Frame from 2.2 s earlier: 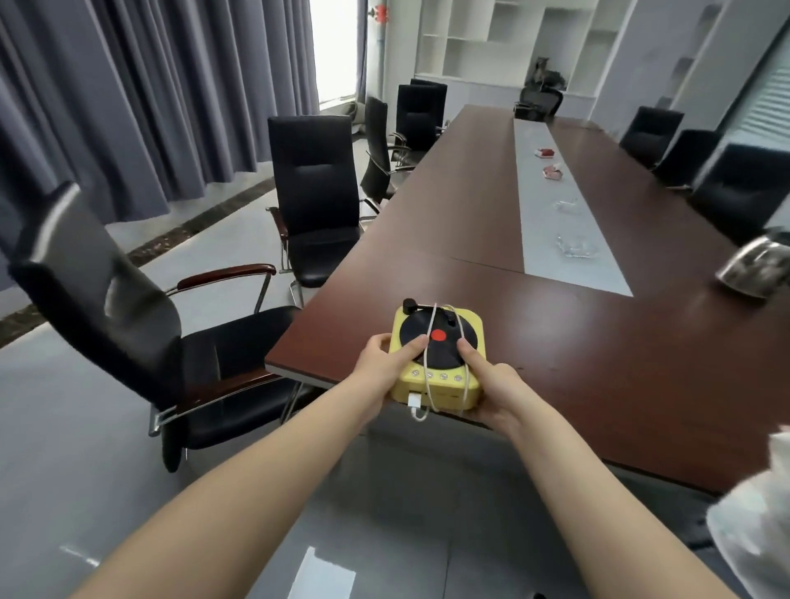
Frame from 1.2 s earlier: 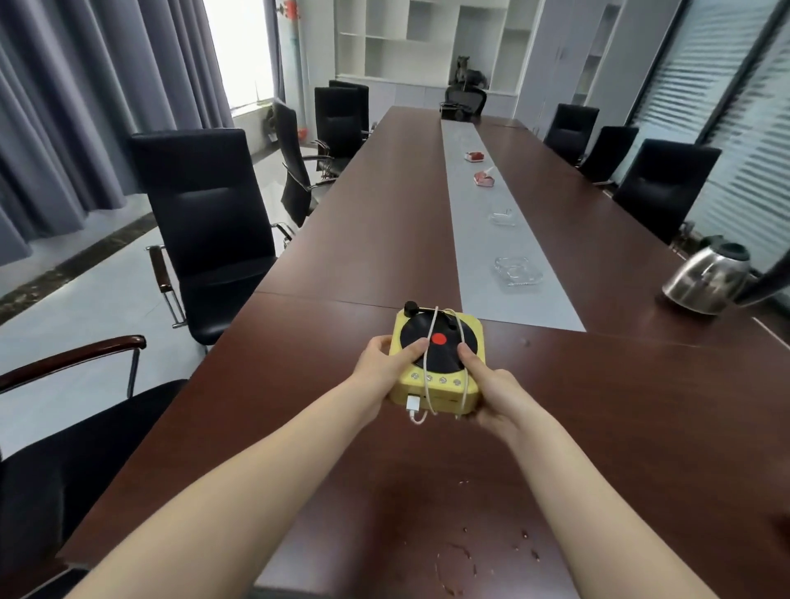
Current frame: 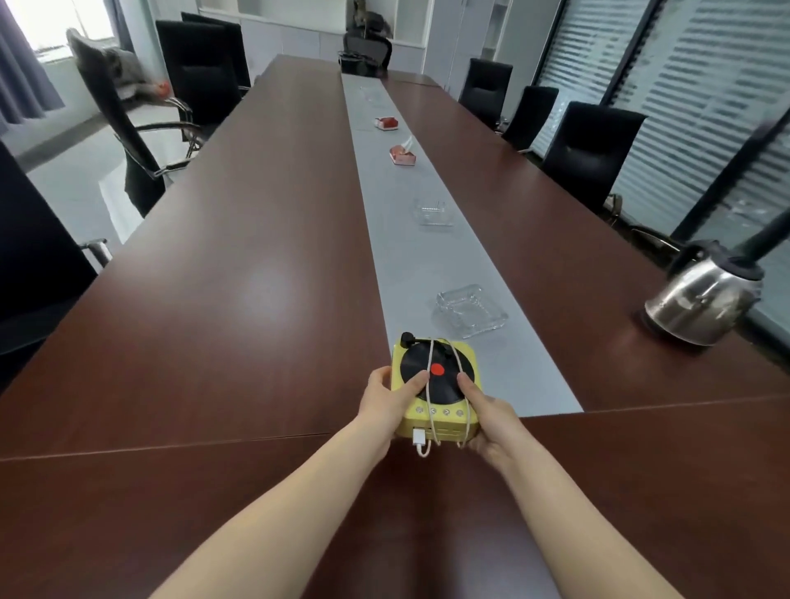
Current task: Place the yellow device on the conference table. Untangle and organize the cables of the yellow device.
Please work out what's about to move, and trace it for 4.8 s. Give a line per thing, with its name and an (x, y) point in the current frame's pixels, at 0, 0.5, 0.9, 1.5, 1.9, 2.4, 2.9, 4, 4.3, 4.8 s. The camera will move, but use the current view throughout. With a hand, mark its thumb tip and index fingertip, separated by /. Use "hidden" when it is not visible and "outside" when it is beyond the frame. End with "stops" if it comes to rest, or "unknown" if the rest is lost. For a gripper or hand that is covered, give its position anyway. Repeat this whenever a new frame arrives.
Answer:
yellow record-player-style speaker: (436, 387) (436, 365) (437, 374) stops
white USB cable: (430, 389) (431, 367) (434, 378) (432, 374) (471, 345) (477, 348) (518, 364) (529, 408) (528, 409) (492, 357)
left hand: (432, 366)/(399, 366) (426, 349)/(417, 352) (433, 363)/(417, 350) (429, 358)/(408, 354) (453, 352)/(456, 354) (488, 355)/(501, 360) (513, 341)/(521, 343) (535, 405)/(538, 410) (536, 403)/(535, 407) (479, 335)/(481, 341)
right hand: (452, 376)/(443, 395) (451, 353)/(443, 365) (454, 363)/(459, 377) (482, 360)/(468, 374) (486, 370)/(474, 362) (489, 357)/(483, 368) (512, 339)/(511, 346) (538, 406)/(537, 414) (536, 410)/(537, 415) (500, 359)/(496, 370)

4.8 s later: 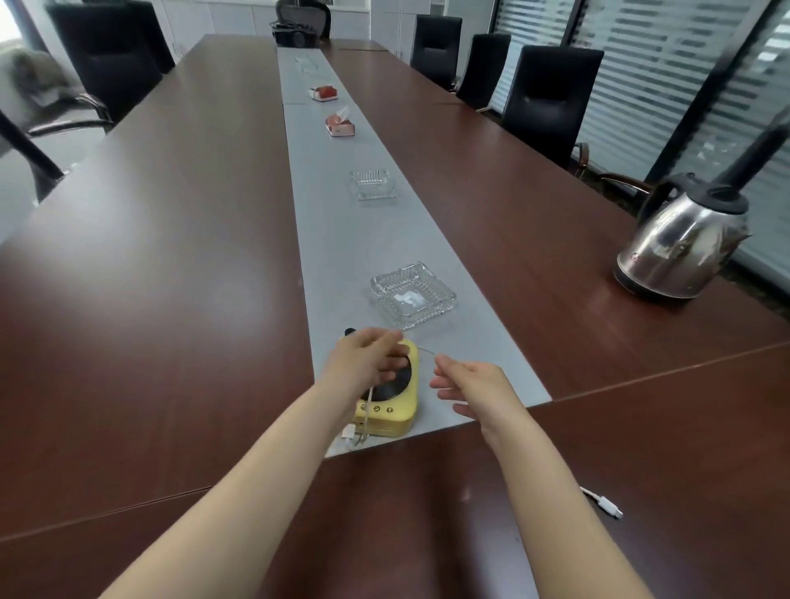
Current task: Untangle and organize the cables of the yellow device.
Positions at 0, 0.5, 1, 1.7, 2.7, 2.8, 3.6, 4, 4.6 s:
yellow record-player-style speaker: (385, 388) (375, 383) (374, 380) (370, 357) (357, 371) (354, 373) (342, 365) (346, 366) (355, 369)
white USB cable: (430, 353) (488, 405) (488, 405) (501, 391) (427, 354) (428, 350) (473, 345) (496, 350) (479, 351)
left hand: (400, 331)/(405, 338) (348, 349)/(338, 362) (352, 360)/(356, 357) (325, 339)/(329, 334) (310, 360)/(319, 355) (306, 364)/(315, 358) (295, 359)/(304, 355) (300, 356)/(312, 355) (310, 349)/(316, 351)
right hand: (436, 356)/(433, 370) (375, 360)/(401, 359) (375, 360)/(386, 352) (365, 338)/(399, 316) (429, 337)/(425, 347) (432, 342)/(428, 351) (493, 359)/(490, 371) (521, 360)/(521, 373) (487, 361)/(488, 373)

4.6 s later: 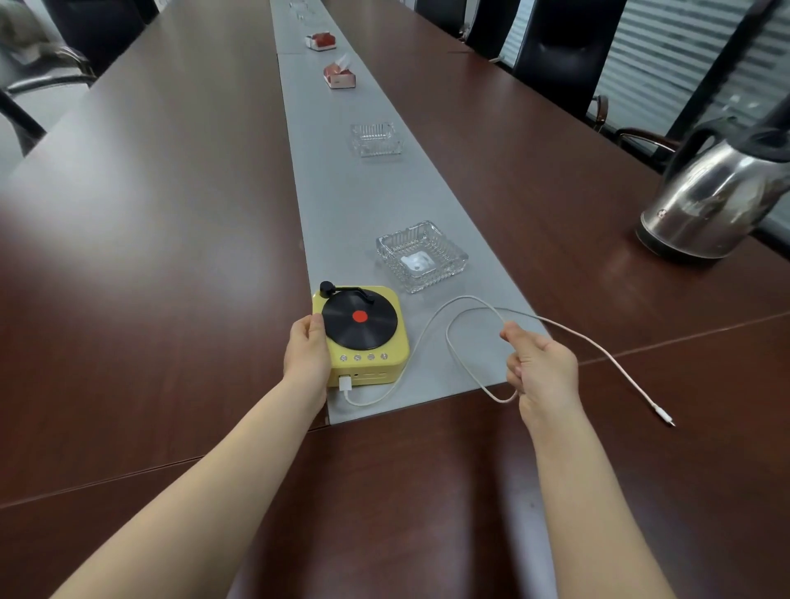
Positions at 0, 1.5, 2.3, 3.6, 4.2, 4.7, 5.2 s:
white USB cable: (494, 314) (489, 343) (508, 426) outside outside outside outside
left hand: (313, 313)/(319, 315) (515, 389)/(529, 418) (488, 383)/(532, 423) unknown
right hand: (503, 324)/(504, 337) (503, 340)/(490, 323) (586, 468)/(534, 519) unknown

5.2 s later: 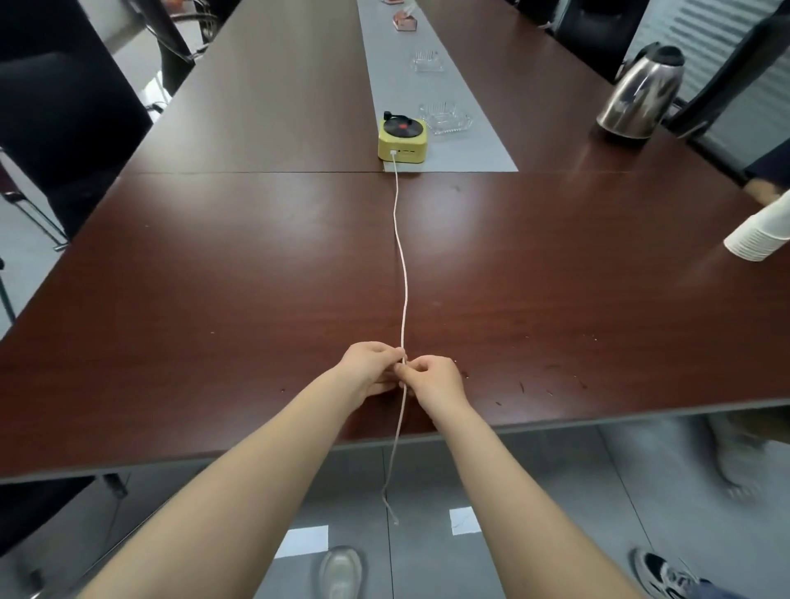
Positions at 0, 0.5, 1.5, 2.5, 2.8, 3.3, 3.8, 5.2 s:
white USB cable: (404, 327) (405, 325) (415, 290) (399, 246) stops
left hand: (403, 349)/(408, 358) (408, 355)/(407, 362) (395, 166)/(401, 176) (377, 121)/(366, 130) (392, 133)/(376, 132) (395, 141)/(385, 133) stops
right hand: (391, 363)/(399, 383) (389, 374)/(416, 392) (420, 180)/(418, 202) (424, 128)/(436, 139) (423, 136)/(423, 136) stops

